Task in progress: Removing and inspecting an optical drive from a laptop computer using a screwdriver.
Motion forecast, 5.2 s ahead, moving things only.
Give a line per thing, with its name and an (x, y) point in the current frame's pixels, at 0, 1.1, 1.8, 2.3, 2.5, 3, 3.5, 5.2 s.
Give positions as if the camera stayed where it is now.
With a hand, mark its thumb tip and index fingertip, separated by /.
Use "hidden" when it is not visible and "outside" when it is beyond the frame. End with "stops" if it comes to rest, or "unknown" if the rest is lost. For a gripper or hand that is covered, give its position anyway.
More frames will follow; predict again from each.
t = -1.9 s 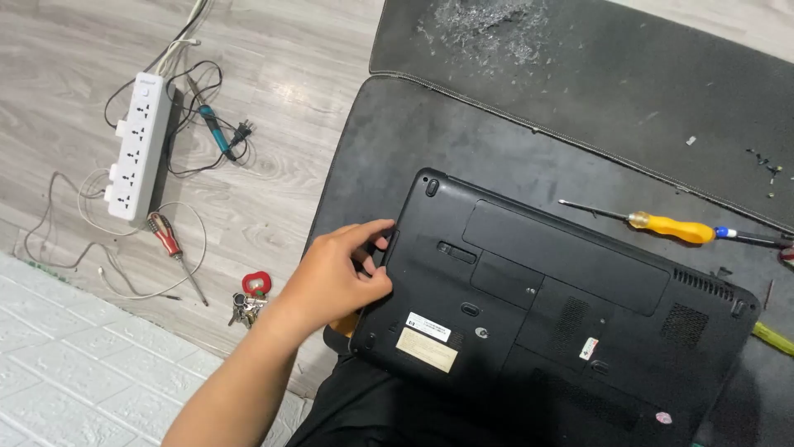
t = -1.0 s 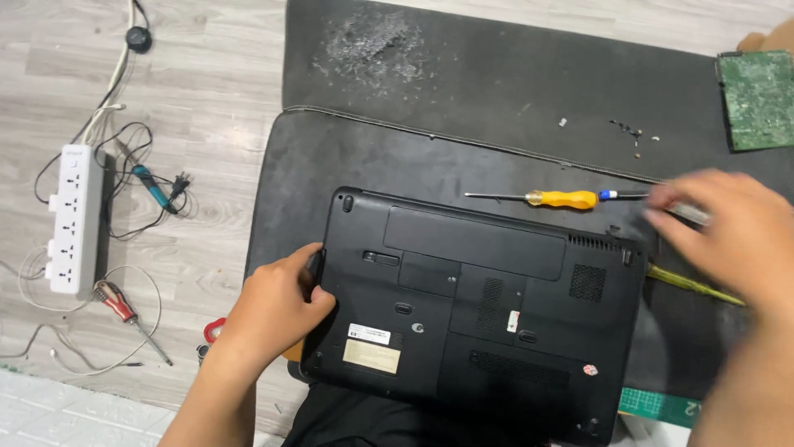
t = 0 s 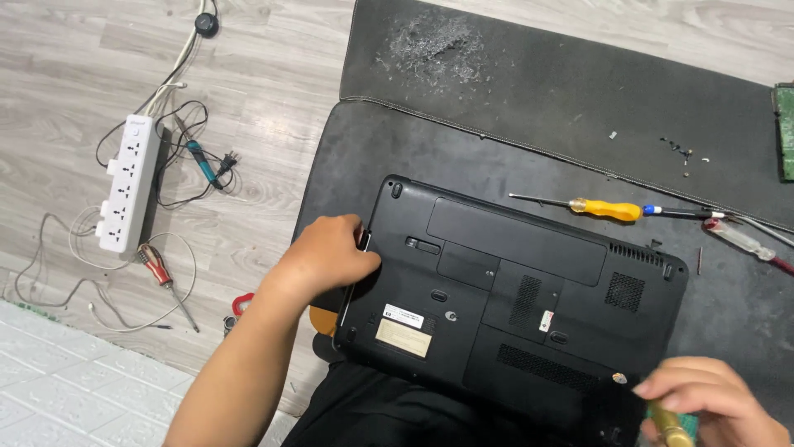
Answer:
silver optical drive: (352, 279) (276, 234) (574, 229) (569, 229) (569, 232) (587, 222) (557, 214) (286, 166)
translucent yellow-green screwdriver: (667, 425) (727, 362) (704, 276) (694, 276) (696, 288) (681, 332) (665, 318) (738, 279)
left hand: (364, 257)/(354, 253) (236, 217)/(237, 200) (539, 185)/(539, 167) (533, 207)/(539, 177) (532, 206)/(536, 187) (513, 228)/(519, 130) (466, 228)/(529, 204) (248, 192)/(263, 157)
right hand: (649, 434)/(673, 397) (732, 374)/(729, 335) (628, 281)/(633, 232) (623, 281)/(622, 254) (619, 285)/(622, 254) (624, 305)/(623, 287) (584, 287)/(572, 280) (776, 240)/(752, 222)

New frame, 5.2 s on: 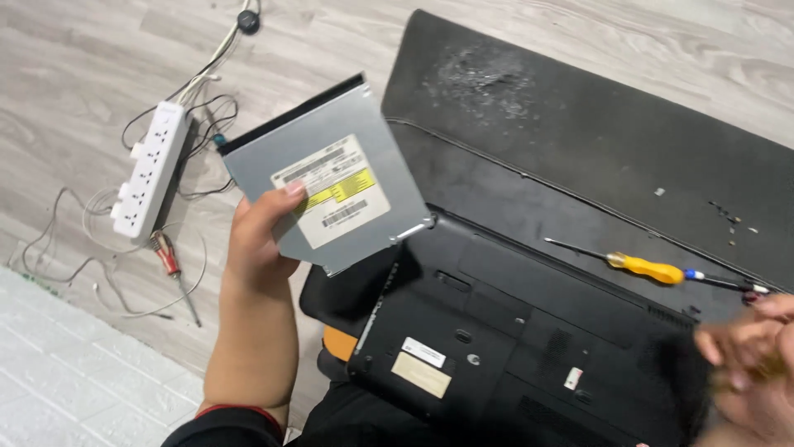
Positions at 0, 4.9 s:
silver optical drive: (328, 178) (467, 138)
left hand: (287, 198)/(305, 164) (569, 331)/(597, 345)

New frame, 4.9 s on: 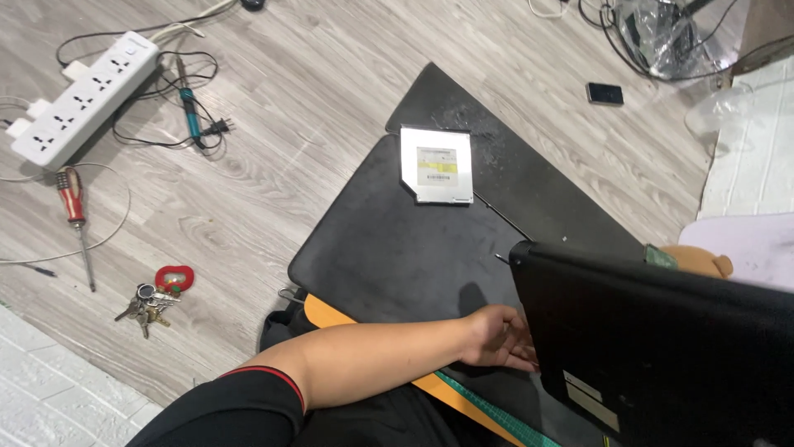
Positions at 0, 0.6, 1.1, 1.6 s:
left hand: (516, 329)/(538, 340) (530, 325)/(548, 353) (448, 275)/(483, 334) (378, 239)/(429, 275)

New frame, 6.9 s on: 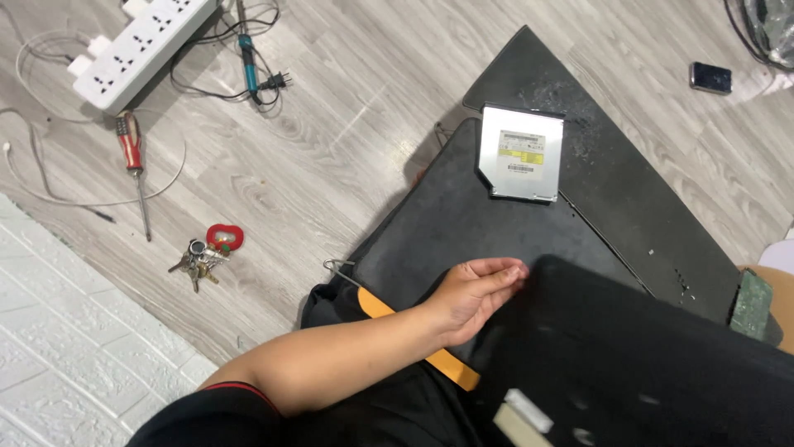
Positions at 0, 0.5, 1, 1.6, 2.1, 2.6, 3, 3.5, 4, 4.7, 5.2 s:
black laptop: hidden hidden (527, 379) (595, 394) (590, 390) (569, 379) (569, 379) (569, 379) (570, 382) (542, 372) (542, 372)
small table with black mat: (552, 248) (552, 248) (552, 248) (552, 248) (552, 248) (552, 248) (552, 248) (552, 248) (552, 248) (553, 284) (534, 283)
left hand: (513, 274)/(517, 262) (489, 226)/(493, 214) (474, 245)/(483, 233) (473, 252)/(475, 232) (475, 253)/(474, 234) (478, 261)/(471, 250) (478, 256)/(469, 246) (478, 260)/(472, 248) (476, 260)/(469, 243) (381, 201)/(381, 191) (366, 211)/(361, 193)

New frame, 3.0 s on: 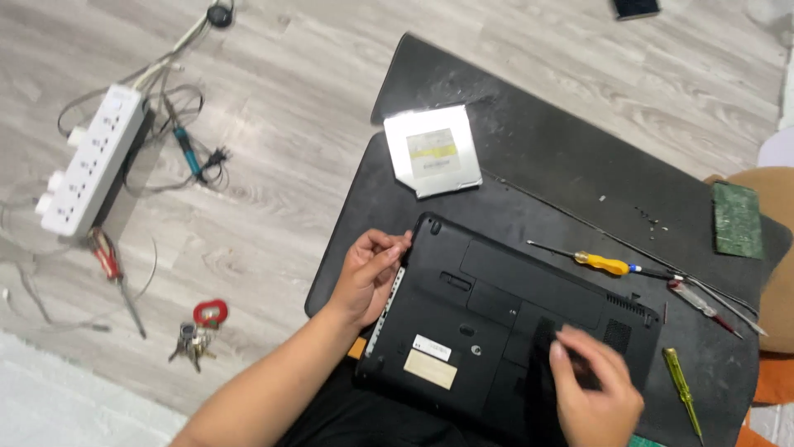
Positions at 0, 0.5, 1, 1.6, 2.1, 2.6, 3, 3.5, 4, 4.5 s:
silver optical drive: (433, 151) (433, 151) (433, 151) (433, 151) (433, 151) (433, 151) (433, 151) (434, 155) (559, 272) (524, 304)
black laptop: (509, 338) (509, 338) (528, 345) (506, 342) stops
small table with black mat: (548, 236) (548, 236) (548, 236) (539, 253) (521, 258) (543, 252) stops
left hand: (396, 253)/(386, 248) (402, 257)/(391, 248) (399, 258)/(388, 245) (323, 232)/(322, 223) (319, 244)/(316, 230) (376, 220)/(366, 206) (482, 306)/(491, 297) (473, 293)/(481, 263) (469, 291)/(473, 271) (483, 300)/(492, 290)
right hand: (558, 352)/(564, 340) (595, 414)/(581, 400) outside/(613, 398) outside/(706, 438) unknown

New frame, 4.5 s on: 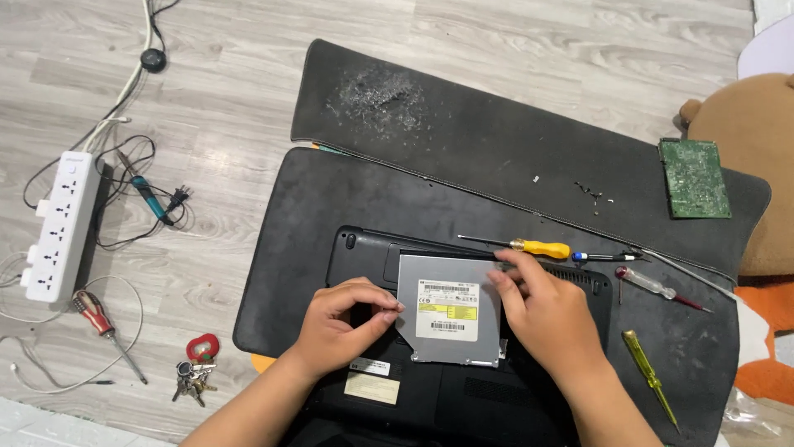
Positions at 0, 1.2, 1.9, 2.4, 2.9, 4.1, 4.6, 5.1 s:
silver optical drive: (450, 308) (460, 291) stops
translucent yellow-green screwdriver: (649, 376) (649, 376) (598, 369) (561, 368) (565, 363) (582, 373) stops
left hand: (391, 317)/(393, 307) (475, 324)/(498, 286) (451, 330)/(463, 326) (460, 337)/(478, 318) (459, 337)/(477, 318) (470, 342)/(476, 326) stops
right hand: (497, 280)/(503, 257) (653, 373)/(668, 362) (609, 386)/(652, 348) (561, 364)/(610, 360) (567, 359)/(614, 353) (600, 370)/(636, 350) (597, 364)/(634, 346) (594, 365)/(631, 347)

